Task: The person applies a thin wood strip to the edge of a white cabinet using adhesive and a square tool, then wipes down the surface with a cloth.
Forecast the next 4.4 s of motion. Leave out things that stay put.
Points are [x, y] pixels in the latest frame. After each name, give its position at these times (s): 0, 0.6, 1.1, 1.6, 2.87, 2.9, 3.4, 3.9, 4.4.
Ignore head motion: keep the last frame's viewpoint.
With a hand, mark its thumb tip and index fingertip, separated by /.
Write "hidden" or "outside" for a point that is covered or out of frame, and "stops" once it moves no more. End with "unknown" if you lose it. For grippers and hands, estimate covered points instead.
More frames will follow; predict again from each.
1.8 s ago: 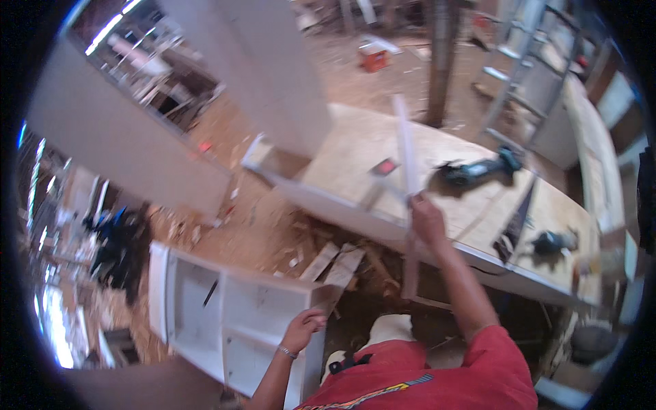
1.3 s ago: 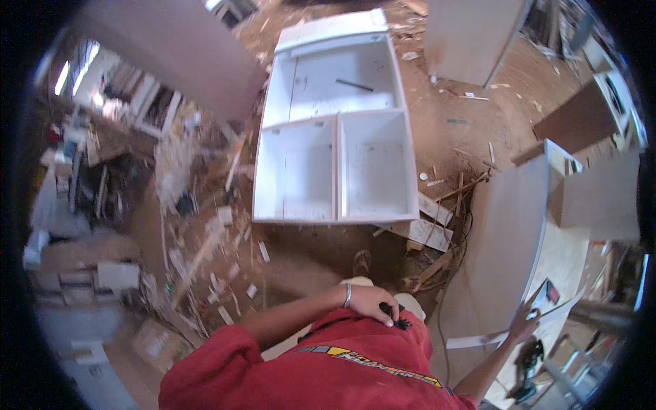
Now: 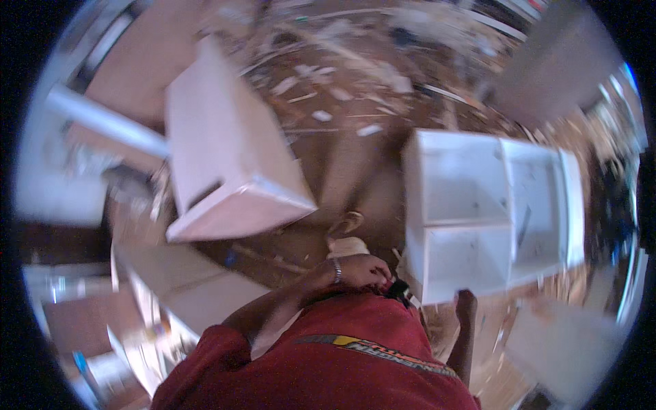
left hand: [385, 284]/[389, 282] [391, 229]/[389, 231] [435, 304]/[433, 306] [471, 309]/[469, 307] unknown
right hand: [458, 294]/[459, 296] [339, 333]/[338, 330] [372, 358]/[371, 352] [437, 389]/[434, 384] outside outside outside outside outside

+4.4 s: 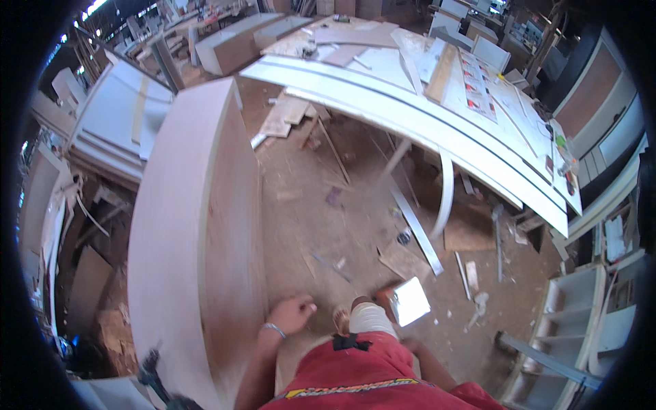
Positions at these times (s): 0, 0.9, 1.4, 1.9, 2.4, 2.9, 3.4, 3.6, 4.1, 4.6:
white cloth rag: [306, 48] [306, 48] [319, 50] [379, 68] [343, 276] outside outside outside hidden hidden
left hand: [314, 308]/[308, 301] [312, 46]/[309, 46] [314, 41]/[312, 45] [377, 53]/[382, 60] [359, 254]/[352, 248] outside outside unknown
right hand: [396, 334]/[397, 334] [366, 176]/[364, 180] [299, 170]/[295, 173] [317, 170]/[320, 180] [319, 297]/[325, 299] outside outside outside unknown

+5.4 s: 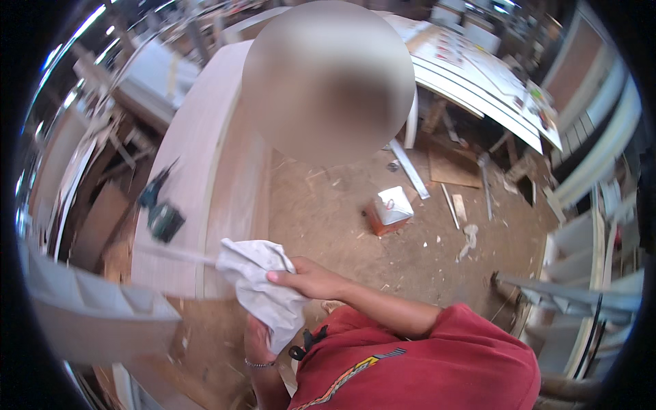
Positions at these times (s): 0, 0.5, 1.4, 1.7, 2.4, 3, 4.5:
white cloth rag: [263, 287] [356, 166] [369, 47] [388, 38] [445, 67] [505, 102] [490, 89]
left hand: [248, 321]/[261, 294] [337, 149]/[337, 149] [358, 40]/[359, 38] [366, 32]/[368, 31] [445, 63]/[446, 65] [500, 95]/[505, 95] [486, 83]/[482, 83]
right hand: [270, 273]/[264, 273] [395, 170]/[399, 169] [385, 54]/[387, 53] [400, 48]/[400, 45] [446, 71]/[448, 79] [509, 108]/[508, 110] [506, 76]/[509, 76]

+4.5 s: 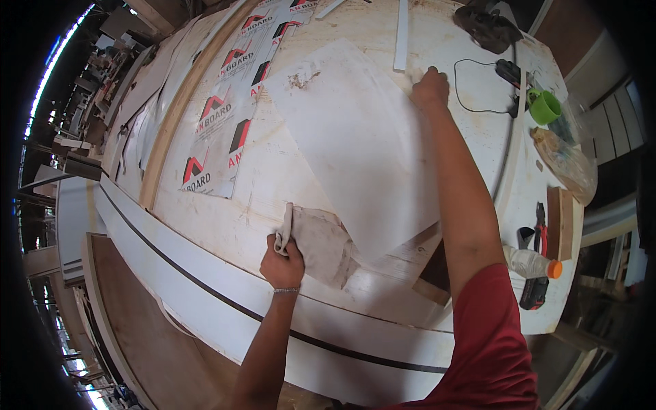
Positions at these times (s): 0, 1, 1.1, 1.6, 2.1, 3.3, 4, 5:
white cloth rag: [317, 244] outside outside outside outside outside outside outside
small white rectangular block: [417, 77] hidden hidden hidden hidden outside outside hidden
left hand: [288, 239]/[282, 238] outside outside outside outside outside outside outside
right hand: [418, 81]/[432, 72] outside outside outside outside outside outside outside

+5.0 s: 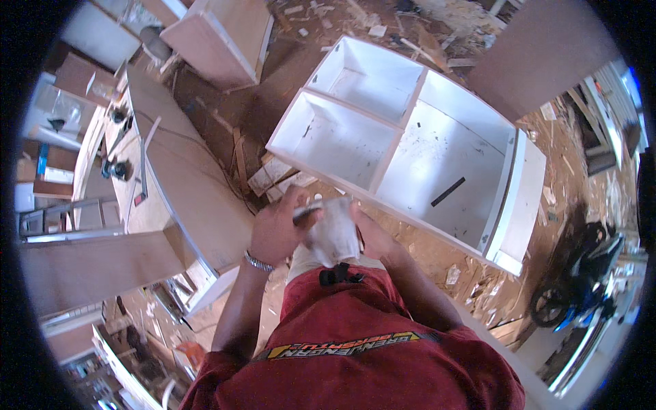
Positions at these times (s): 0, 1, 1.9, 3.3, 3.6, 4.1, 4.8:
white cloth rag: [332, 233] [338, 180] [364, 198] [318, 178] [373, 209] [390, 141] [375, 173]
left hand: [317, 211]/[299, 195] [333, 182]/[323, 179] [370, 198]/[366, 199] [355, 196]/[355, 196] [342, 216]/[344, 216] [344, 185]/[343, 182] [335, 170]/[335, 167]
right hand: [345, 206]/[323, 211] [332, 178]/[332, 177] [367, 192]/[361, 190] [323, 173]/[311, 170] [376, 203]/[371, 203] [390, 150]/[391, 139] [380, 183]/[383, 165]

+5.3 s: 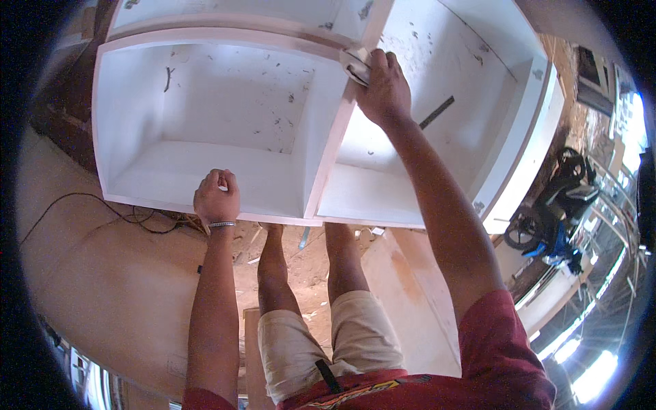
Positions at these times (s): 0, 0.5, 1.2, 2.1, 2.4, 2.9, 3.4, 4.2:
white cloth rag: [357, 66] [236, 49] hidden [428, 81] [155, 63] [103, 121] [104, 133] [117, 58]
left hand: [227, 171]/[223, 178] [232, 173]/[229, 181] [235, 176]/[231, 181] [231, 169]/[227, 175] [231, 176]/[229, 181] [160, 214]/[159, 212] [116, 200]/[118, 196] [119, 193]/[119, 193]
right hand: [362, 78]/[374, 60] [260, 42]/[228, 30] [105, 40]/[104, 25] [388, 80]/[412, 63] [169, 63]/[163, 37] [112, 122]/[98, 101] [113, 145]/[101, 122] [105, 73]/[126, 43]

